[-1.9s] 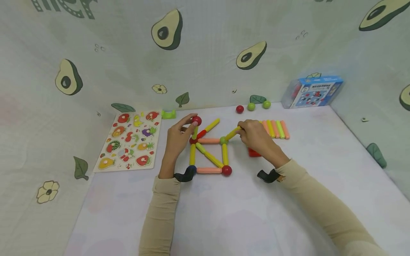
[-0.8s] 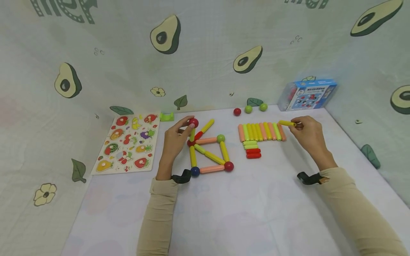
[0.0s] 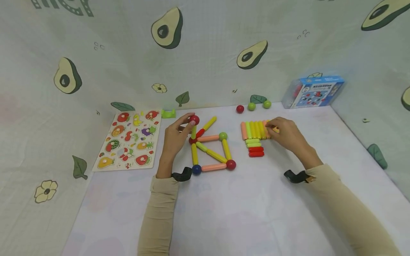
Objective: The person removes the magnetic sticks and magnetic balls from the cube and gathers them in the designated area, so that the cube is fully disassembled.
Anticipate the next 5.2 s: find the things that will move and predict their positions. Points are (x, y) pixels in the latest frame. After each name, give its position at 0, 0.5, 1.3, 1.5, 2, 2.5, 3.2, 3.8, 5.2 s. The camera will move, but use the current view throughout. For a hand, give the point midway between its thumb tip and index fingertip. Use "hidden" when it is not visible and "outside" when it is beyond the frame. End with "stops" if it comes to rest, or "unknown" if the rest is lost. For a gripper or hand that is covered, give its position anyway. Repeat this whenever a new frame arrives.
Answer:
long yellow magnetic stick: (210, 123) (209, 123) (207, 124) (212, 119) (247, 123) (287, 120) (293, 130) stops
right hand: (271, 129) (216, 120) (212, 123) (217, 120) (255, 125) (295, 121) (301, 132) (226, 128) (203, 131)

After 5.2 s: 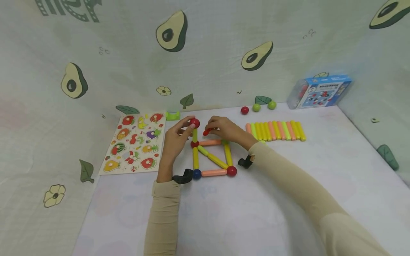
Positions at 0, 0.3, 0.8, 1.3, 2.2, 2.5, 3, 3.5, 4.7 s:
short red magnetic stick: (208, 132) (223, 131) (254, 144) (265, 160) stops
red magnetic ball: (195, 123) (195, 124) (195, 123) (194, 124) (195, 126) (194, 126) (215, 118) (263, 103) (271, 104)
left hand: (194, 121) (195, 121) (194, 122) (193, 122) (195, 131) (193, 130) stops
right hand: (208, 133) (226, 133) (257, 146) (270, 163) (210, 129) (192, 128) (216, 117) (264, 103) (276, 104)

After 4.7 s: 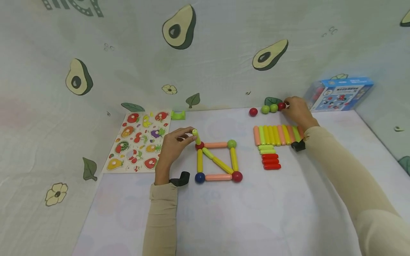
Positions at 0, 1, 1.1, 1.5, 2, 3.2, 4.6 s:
long light green magnetic stick: (197, 137) (197, 138) (197, 138) (197, 139) (204, 141) (303, 134) (320, 137)
left hand: (196, 134) (199, 139) (199, 142) (199, 144) (200, 145) (199, 145) (197, 144)
right hand: (288, 107) (256, 116) (243, 124) (199, 133) (204, 142) (317, 136) (325, 143)

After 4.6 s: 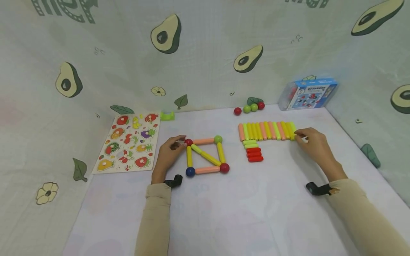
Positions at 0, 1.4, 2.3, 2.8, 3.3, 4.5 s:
red magnetic ball: (225, 168) (224, 167) (231, 162) (252, 128) (271, 103) (268, 106)
left hand: (186, 141) (193, 171) stops
right hand: (299, 135) (222, 170) (228, 165) (253, 127) (273, 102) (275, 103)

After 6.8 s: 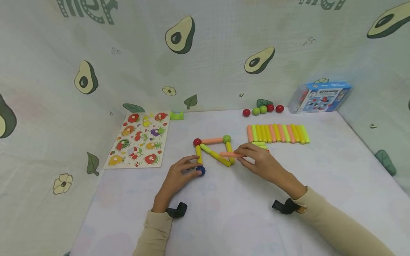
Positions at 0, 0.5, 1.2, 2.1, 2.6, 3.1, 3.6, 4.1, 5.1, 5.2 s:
long pink magnetic stick: (231, 154) (253, 132) (246, 130) stops
long yellow magnetic stick: (220, 159) (220, 159) (220, 159) (220, 159) (220, 158) (222, 157) (227, 147) (247, 131) (240, 131) (240, 131)
right hand: (238, 159) (255, 136) (246, 136) (235, 150) (224, 164) (226, 163) (234, 152) (246, 133) (243, 138) (244, 139)

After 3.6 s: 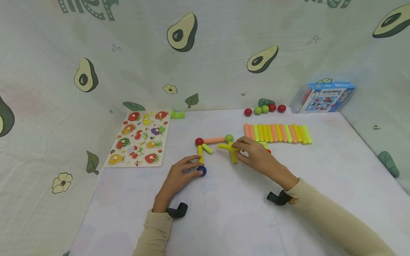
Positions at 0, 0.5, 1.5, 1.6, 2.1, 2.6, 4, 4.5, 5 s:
long yellow magnetic stick: (229, 147) (249, 131) (241, 130) stops
long yellow magnetic stick: (233, 154) (233, 154) (233, 154) (233, 154) (231, 152) (234, 149) (313, 128) (316, 133) (313, 133)
right hand: (236, 152) (248, 133) (245, 138) (245, 139) (234, 160) (238, 153) (320, 131) (322, 137) (308, 136)

